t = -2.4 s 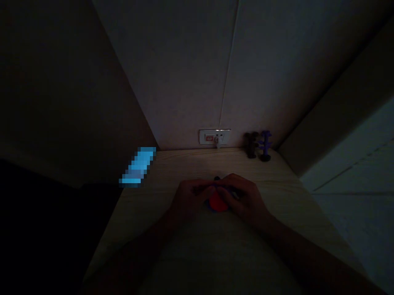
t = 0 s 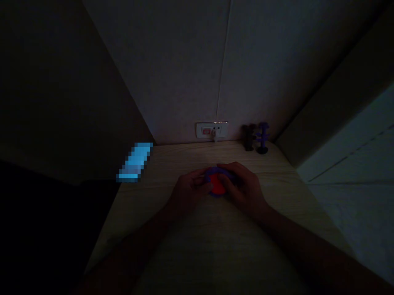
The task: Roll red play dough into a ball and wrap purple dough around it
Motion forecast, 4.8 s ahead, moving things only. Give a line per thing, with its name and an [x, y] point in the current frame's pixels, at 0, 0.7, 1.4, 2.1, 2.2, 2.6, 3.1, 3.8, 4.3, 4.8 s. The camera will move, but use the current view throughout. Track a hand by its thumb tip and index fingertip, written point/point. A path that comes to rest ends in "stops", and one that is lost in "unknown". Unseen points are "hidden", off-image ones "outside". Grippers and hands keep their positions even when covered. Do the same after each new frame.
purple dough with red center: [218, 181] [216, 184] [214, 190] [214, 191] [214, 190] [212, 191] [208, 186] stops
left hand: [217, 184]/[215, 170] [212, 178]/[214, 178] [212, 180]/[213, 177] [214, 182]/[214, 176] [214, 182]/[214, 175] [213, 181]/[216, 175] [208, 174]/[210, 173] [208, 174]/[211, 172] [208, 173]/[213, 176] [210, 176]/[214, 179]
right hand: [219, 176]/[216, 168] [217, 180]/[214, 171] [215, 185]/[208, 174] [215, 182]/[210, 175] [216, 182]/[209, 174] [216, 182]/[209, 180] [213, 186]/[204, 175] [216, 181]/[211, 175] [218, 186]/[206, 175] [215, 183]/[208, 179]

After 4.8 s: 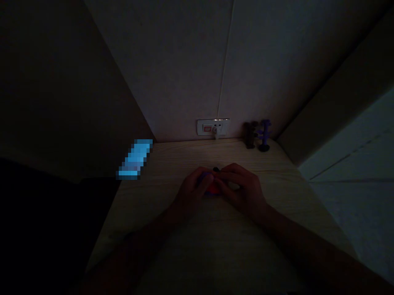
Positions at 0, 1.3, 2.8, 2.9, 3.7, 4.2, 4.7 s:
purple dough with red center: [212, 184] [212, 186] [210, 183] [211, 184] [209, 185] [203, 178] [204, 181]
left hand: [211, 174]/[215, 177] [215, 175]/[218, 176] [207, 168]/[211, 173] [207, 170]/[211, 174] [209, 171]/[215, 176] [198, 164]/[204, 166] [202, 168]/[204, 170]
right hand: [216, 181]/[210, 176] [218, 182]/[211, 177] [217, 182]/[212, 169] [219, 182]/[211, 171] [217, 181]/[211, 173] [210, 193]/[208, 162] [211, 191]/[204, 167]

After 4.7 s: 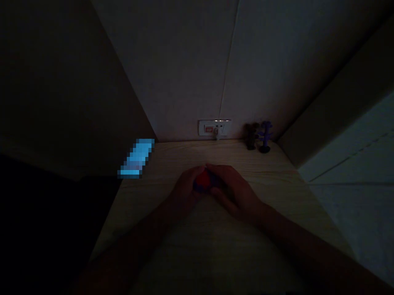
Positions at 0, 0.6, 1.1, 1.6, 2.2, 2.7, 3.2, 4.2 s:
purple dough with red center: [205, 180] [209, 186] [214, 198] [219, 178] [219, 180] [219, 181] [220, 173] [222, 176]
left hand: [204, 168]/[205, 170] [201, 163]/[220, 176] [215, 177]/[223, 174] [211, 170]/[213, 172] [213, 172]/[214, 169] [213, 173]/[214, 169] [210, 169]/[212, 166] [217, 185]/[214, 167]
right hand: [212, 191]/[206, 167] [221, 183]/[211, 172] [213, 187]/[210, 190] [230, 166]/[221, 166] [226, 169]/[222, 169] [225, 171]/[219, 165] [215, 190]/[224, 162] [221, 189]/[218, 172]

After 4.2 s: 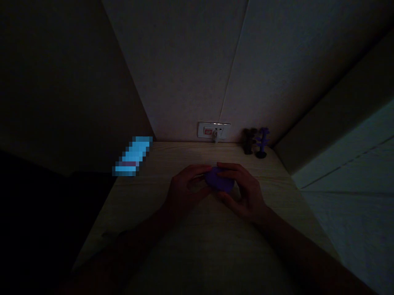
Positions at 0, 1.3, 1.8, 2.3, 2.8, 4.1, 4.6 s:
purple dough with red center: [220, 179] [211, 182] [212, 182] [211, 178] [207, 182] [212, 178] [210, 178]
left hand: [214, 188]/[212, 169] [212, 187]/[215, 178] [213, 189]/[215, 176] [213, 186]/[215, 171] [214, 194]/[213, 166] [212, 185]/[208, 171] [214, 185]/[205, 168]

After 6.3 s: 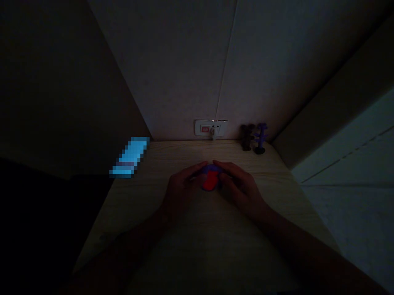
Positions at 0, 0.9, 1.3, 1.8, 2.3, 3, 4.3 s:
purple dough with red center: [210, 177] [213, 167] [214, 174] [210, 184] stops
left hand: [207, 174]/[207, 164] [207, 173]/[202, 158] [207, 177]/[207, 162] [204, 172]/[208, 167] [210, 180]/[210, 171] [209, 181]/[212, 170] [211, 183]/[210, 175]
right hand: [221, 176]/[211, 163] [219, 172]/[218, 160] [223, 170]/[222, 158] [218, 178]/[213, 166] [220, 179]/[212, 173] [220, 180]/[212, 171] [217, 178]/[210, 174]

